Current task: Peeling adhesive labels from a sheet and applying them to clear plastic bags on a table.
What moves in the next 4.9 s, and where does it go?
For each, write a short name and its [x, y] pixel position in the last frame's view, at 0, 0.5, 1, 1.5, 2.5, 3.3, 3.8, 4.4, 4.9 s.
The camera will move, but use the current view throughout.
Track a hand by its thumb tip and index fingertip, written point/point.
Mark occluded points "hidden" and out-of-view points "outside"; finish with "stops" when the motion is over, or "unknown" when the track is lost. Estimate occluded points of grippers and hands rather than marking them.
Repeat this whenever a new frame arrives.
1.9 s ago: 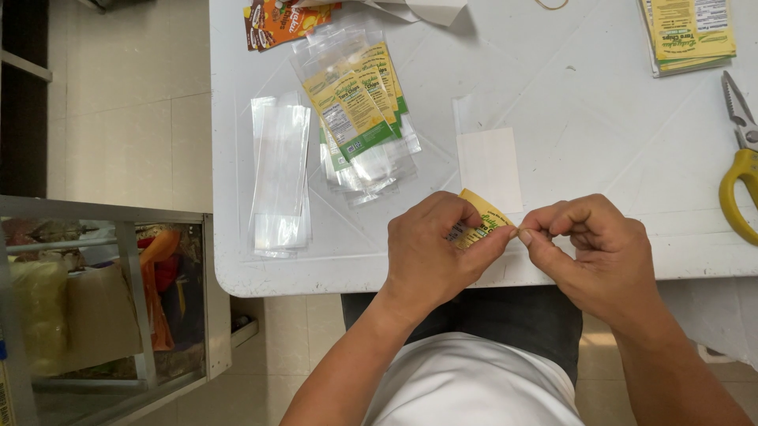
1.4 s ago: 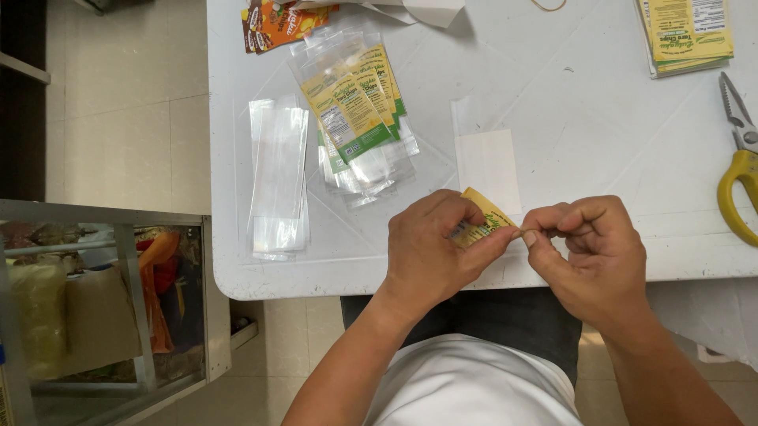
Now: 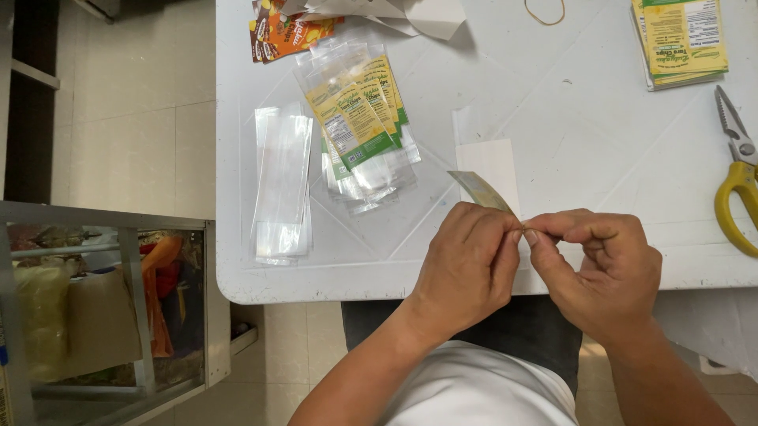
yellow and green taro chips label: [483, 194] [498, 193] [497, 195] [487, 193] [490, 196] [489, 197] [503, 196] [495, 262] [502, 208]
left hand: [513, 235]/[515, 236] [518, 238]/[512, 244] [517, 241]/[520, 243] [517, 238]/[514, 241] [517, 241]/[520, 244] [520, 244]/[515, 249] [525, 245]/[521, 251] [477, 232]/[482, 237] [494, 191]/[484, 191]
right hand: [533, 237]/[573, 237] [534, 245]/[578, 240] [540, 244]/[589, 241] [533, 247]/[576, 245] [538, 246]/[582, 245] [537, 248]/[579, 245] [545, 250]/[600, 250] [498, 292]/[477, 253] [512, 213]/[507, 215]

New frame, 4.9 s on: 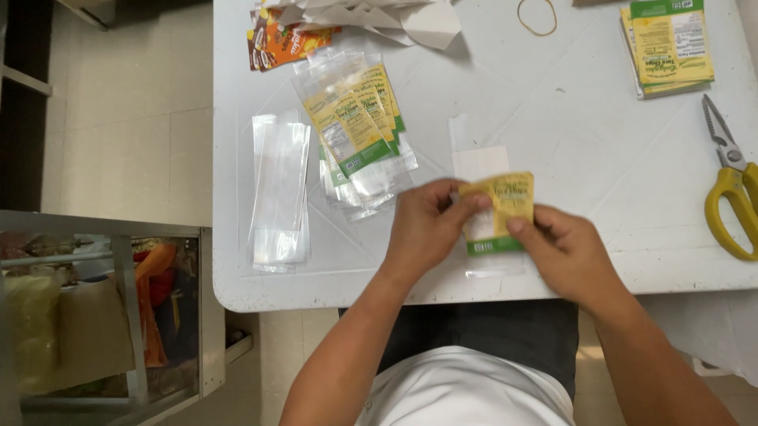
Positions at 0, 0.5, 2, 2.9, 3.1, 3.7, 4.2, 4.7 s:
yellow and green taro chips label: [497, 214] [485, 187] [484, 186] [483, 187] [483, 187] [482, 186] [487, 188] [484, 179]
left hand: [490, 198]/[479, 197] [466, 193]/[458, 154] [472, 198]/[471, 172] [470, 197]/[469, 172] [470, 196]/[469, 169] [470, 195]/[467, 174] [460, 177]/[467, 157] [455, 227]/[439, 210]
right hand: [508, 219]/[502, 221] [502, 206]/[517, 211] [504, 204]/[519, 207] [504, 204]/[519, 209] [503, 203]/[517, 208] [492, 176]/[521, 172] [496, 150]/[490, 149] [497, 155]/[489, 149]

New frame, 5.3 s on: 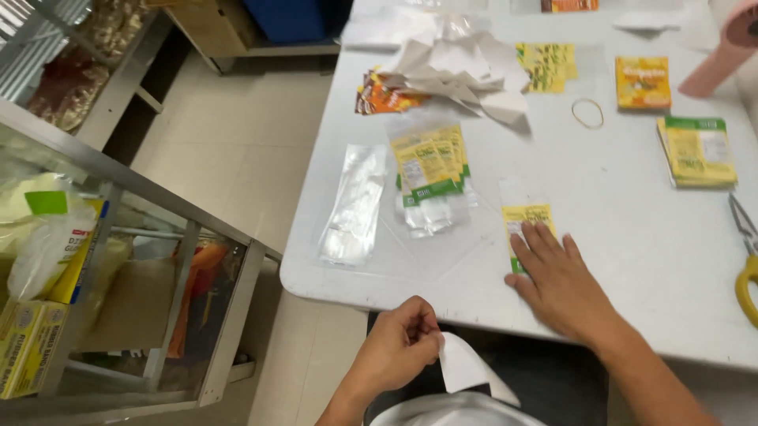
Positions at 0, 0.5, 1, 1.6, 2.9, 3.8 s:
yellow and green taro chips label: [528, 233] [533, 248] [562, 229] [432, 164] stops
clear plastic bag with white patch: [529, 239] [533, 255] [564, 231] [431, 169] stops
white label backing paper: [471, 369] [466, 11] [465, 46] hidden hidden hidden
yellow and green taro chips label: [699, 149] [699, 149] [699, 149] [699, 149] [745, 141] [533, 245]
clear plastic bag with white patch: hidden hidden [360, 197] [295, 232] [539, 216] [547, 203]
left hand: [436, 337]/[431, 337] [427, 35]/[418, 29] [361, 217]/[323, 188] [338, 215]/[304, 189] [531, 237]/[521, 226] [556, 240]/[527, 251]
right hand: [511, 278]/[515, 236] [506, 339]/[531, 267] [576, 243]/[571, 215] [502, 216]/[509, 190] outside [573, 262]/[576, 248]

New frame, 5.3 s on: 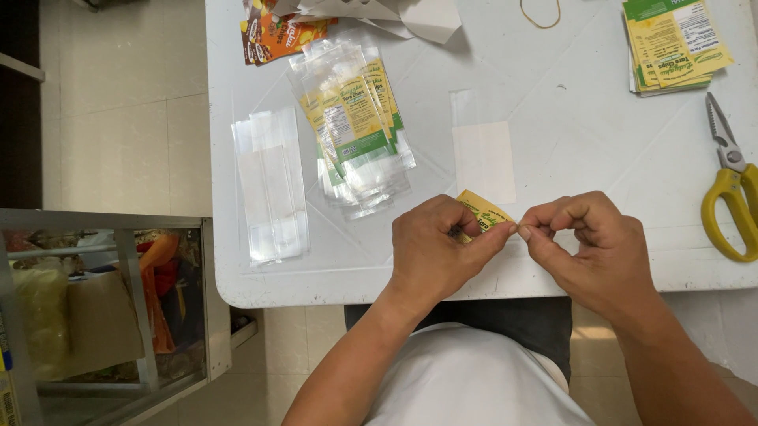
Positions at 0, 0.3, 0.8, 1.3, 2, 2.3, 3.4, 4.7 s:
yellow and green taro chips label: [481, 218] [483, 218] [504, 189] [537, 180] [499, 232] [502, 217] [482, 163] [482, 164]
left hand: [507, 225]/[470, 241] [507, 223]/[471, 239] [515, 214]/[496, 193] [522, 221]/[527, 217] [481, 201]/[489, 207] [508, 227]/[453, 169] [476, 172]/[469, 149] [477, 171]/[470, 144]
right hand: [526, 234]/[560, 233] [530, 229]/[560, 231] [550, 220]/[590, 213] [541, 223]/[580, 217] [505, 243]/[479, 223] [511, 226]/[497, 232] [511, 179]/[520, 180] [514, 178]/[523, 182]

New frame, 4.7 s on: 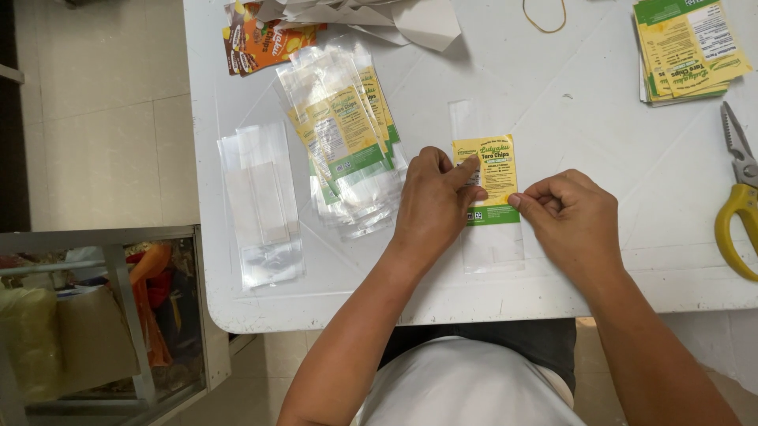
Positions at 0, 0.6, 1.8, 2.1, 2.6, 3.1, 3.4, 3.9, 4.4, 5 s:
yellow and green taro chips label: [487, 180] [485, 181] [485, 179] [475, 186] [485, 207] [515, 196] [325, 149] [336, 132] stops
clear plastic bag with white patch: [486, 186] [486, 186] [486, 186] [478, 196] [486, 215] [519, 198] [333, 152] [349, 141] [349, 141] [477, 196]
white label backing paper: hidden hidden [443, 270] [396, 315] outside [351, 70] [351, 70] [350, 40] outside outside
clear plastic bag with white patch: hidden hidden hidden hidden hidden [261, 211] [261, 211] [256, 208] [207, 221] hidden
left hand: [481, 187]/[473, 158] [481, 188]/[472, 159] [412, 286]/[387, 232] [364, 318]/[346, 306] [285, 18]/outside [249, 269]/[222, 243] [271, 275]/[214, 248] [278, 262]/[222, 235] [217, 272]/[207, 259] [472, 263]/[460, 242]
right hand: [521, 195]/[530, 199] [499, 164]/[526, 153] [464, 225]/[500, 138] [453, 233]/[473, 168] [438, 312]/[453, 246] [546, 237]/[533, 212] [330, 213]/[332, 182] [388, 17]/outside [405, 13]/outside [691, 48]/[757, 21]

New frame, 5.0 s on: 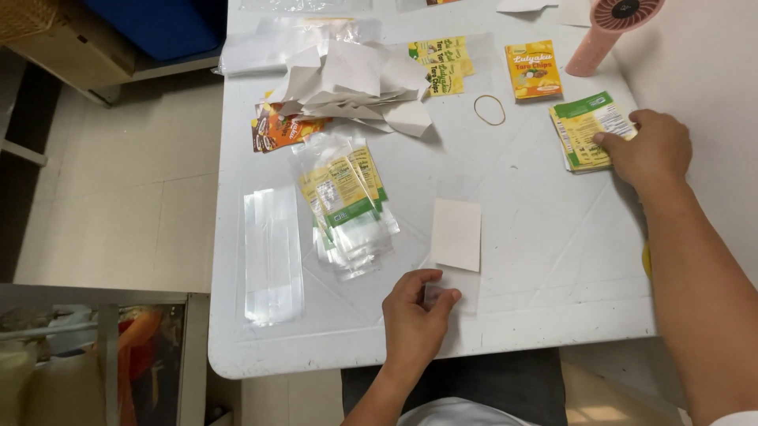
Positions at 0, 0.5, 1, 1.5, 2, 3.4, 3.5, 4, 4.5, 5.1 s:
yellow and green taro chips label: [596, 128] [631, 116] [525, 243] [463, 292] [425, 285] [441, 301] [441, 301] [444, 296] [446, 287] [450, 270]
left hand: [454, 290]/[444, 276] [475, 300]/[441, 290] [474, 303]/[444, 267] [446, 309]/[455, 312] [434, 282]/[429, 274] [465, 292]/[437, 304] [465, 292]/[437, 304] [465, 291]/[439, 305] [465, 287]/[439, 303] [467, 283]/[445, 276]
right hand: [598, 134]/[637, 117] [650, 120]/[662, 116] [548, 244]/[545, 223] [487, 291]/[482, 277] [461, 292]/[467, 255] [480, 297]/[496, 285] [481, 298]/[493, 284] [479, 297]/[495, 283] [481, 294]/[495, 281] [493, 289]/[511, 276]

